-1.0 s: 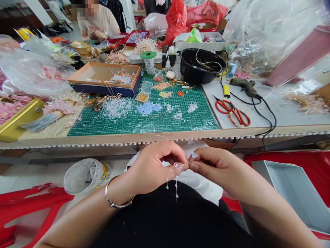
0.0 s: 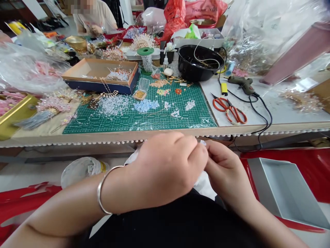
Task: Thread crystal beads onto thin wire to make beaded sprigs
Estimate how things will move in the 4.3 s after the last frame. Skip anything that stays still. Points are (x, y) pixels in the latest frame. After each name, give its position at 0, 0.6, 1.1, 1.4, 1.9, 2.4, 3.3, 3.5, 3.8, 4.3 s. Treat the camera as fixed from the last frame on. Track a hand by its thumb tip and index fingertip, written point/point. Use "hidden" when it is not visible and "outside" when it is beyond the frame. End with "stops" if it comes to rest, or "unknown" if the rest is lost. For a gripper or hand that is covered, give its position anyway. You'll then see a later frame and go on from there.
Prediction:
crystal beaded wire sprig: (203, 143) (200, 145) (197, 164) (188, 182) (186, 184) (179, 188) (176, 191) (177, 190) (175, 194) (172, 187)
left hand: (192, 154)/(190, 158) (193, 155)/(196, 154) (197, 161)/(194, 154) (189, 161)/(183, 139) (174, 150)/(170, 146) (158, 144)/(173, 131) (165, 174)/(166, 179) (165, 168)/(164, 175) (165, 190)/(166, 193) (178, 164)/(171, 170)
right hand: (195, 151)/(197, 162) (204, 144)/(206, 152) (202, 160)/(202, 168) (194, 177)/(196, 184) (189, 181)/(194, 188) (183, 184)/(188, 189) (180, 186)/(183, 191) (181, 187)/(184, 191) (176, 190)/(179, 195) (172, 185)/(178, 194)

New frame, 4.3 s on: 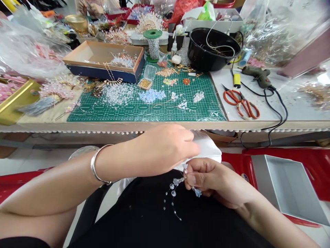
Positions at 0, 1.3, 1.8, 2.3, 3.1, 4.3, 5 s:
crystal beaded wire sprig: (183, 179) (186, 165) (188, 144) (186, 146) (183, 151) (195, 145) (198, 164)
left hand: (190, 156)/(182, 162) (180, 160)/(184, 165) (191, 172)/(197, 177) unknown
right hand: (184, 177)/(189, 186) (196, 161)/(195, 167) (196, 145)/(194, 149) (191, 161)/(188, 162) (191, 163)/(187, 156) (195, 153)/(194, 162) (195, 171)/(198, 182)

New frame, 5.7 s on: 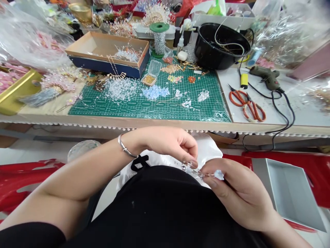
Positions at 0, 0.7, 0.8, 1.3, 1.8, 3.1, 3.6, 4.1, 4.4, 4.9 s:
crystal beaded wire sprig: (200, 174) (201, 139) (201, 138) (202, 140) (190, 140) (194, 149) (191, 154) (188, 156) stops
left hand: (199, 169)/(192, 167) (199, 177)/(202, 189) (194, 176)/(198, 184) (194, 151)/(197, 160) (195, 159)/(204, 182) (166, 141)/(165, 144) (185, 159)/(182, 174) (194, 157)/(195, 160) (194, 158)/(191, 161) (189, 156)/(185, 158)
right hand: (206, 177)/(203, 180) (211, 144)/(207, 146) (209, 142)/(207, 144) (209, 139)/(205, 145) (196, 147)/(195, 147) (203, 156)/(199, 155) (201, 157)/(199, 161) (197, 164)/(193, 161) (197, 164)/(196, 160) (199, 163)/(200, 174)

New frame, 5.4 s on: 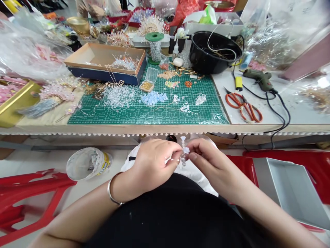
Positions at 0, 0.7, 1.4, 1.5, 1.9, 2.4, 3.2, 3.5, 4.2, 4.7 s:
crystal beaded wire sprig: (184, 151) (182, 149) (181, 143) (181, 144) (183, 147) (184, 148) (185, 152) (188, 159) (192, 154) (195, 151)
left hand: (177, 154)/(179, 156) (173, 152)/(173, 157) (176, 149)/(177, 150) (176, 145)/(177, 149) (178, 149)/(179, 152) (179, 151)/(180, 153) (186, 152)/(182, 154) (188, 156)/(184, 157) (187, 154)/(186, 157) (186, 155)/(184, 160)
right hand: (190, 151)/(187, 154) (188, 146)/(183, 149) (185, 147)/(186, 145) (186, 146)/(188, 145) (189, 147)/(184, 146) (186, 152)/(185, 153) (192, 153)/(187, 150) (184, 174)/(179, 142) (191, 161)/(188, 155) (191, 155)/(193, 153)

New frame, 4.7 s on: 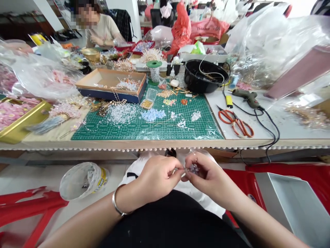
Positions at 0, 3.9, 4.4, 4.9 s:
left hand: (182, 171)/(181, 176) (151, 102)/(150, 98) (151, 98)/(150, 95) (175, 123)/(170, 130)
right hand: (187, 172)/(189, 170) (165, 167)/(172, 168) unknown

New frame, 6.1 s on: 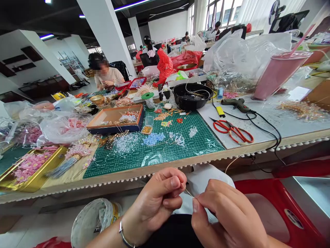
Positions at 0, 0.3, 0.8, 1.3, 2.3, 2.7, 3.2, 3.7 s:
length of thin wire: (190, 194) (186, 188) (181, 198) (187, 192) (231, 203) (230, 174) (244, 173) (242, 175)
red-handled pliers: (238, 134) (238, 134) (238, 134) (238, 134) (238, 134) (238, 134) (238, 135) (280, 219)
left hand: (182, 182)/(183, 184) (181, 185)/(183, 186) (180, 199)/(178, 198) (183, 192)/(184, 197) (235, 201)/(234, 207) (228, 176)/(227, 183) (228, 178)/(225, 187) (228, 178)/(227, 187)
right hand: (199, 202)/(198, 216) (194, 196)/(191, 208) unknown

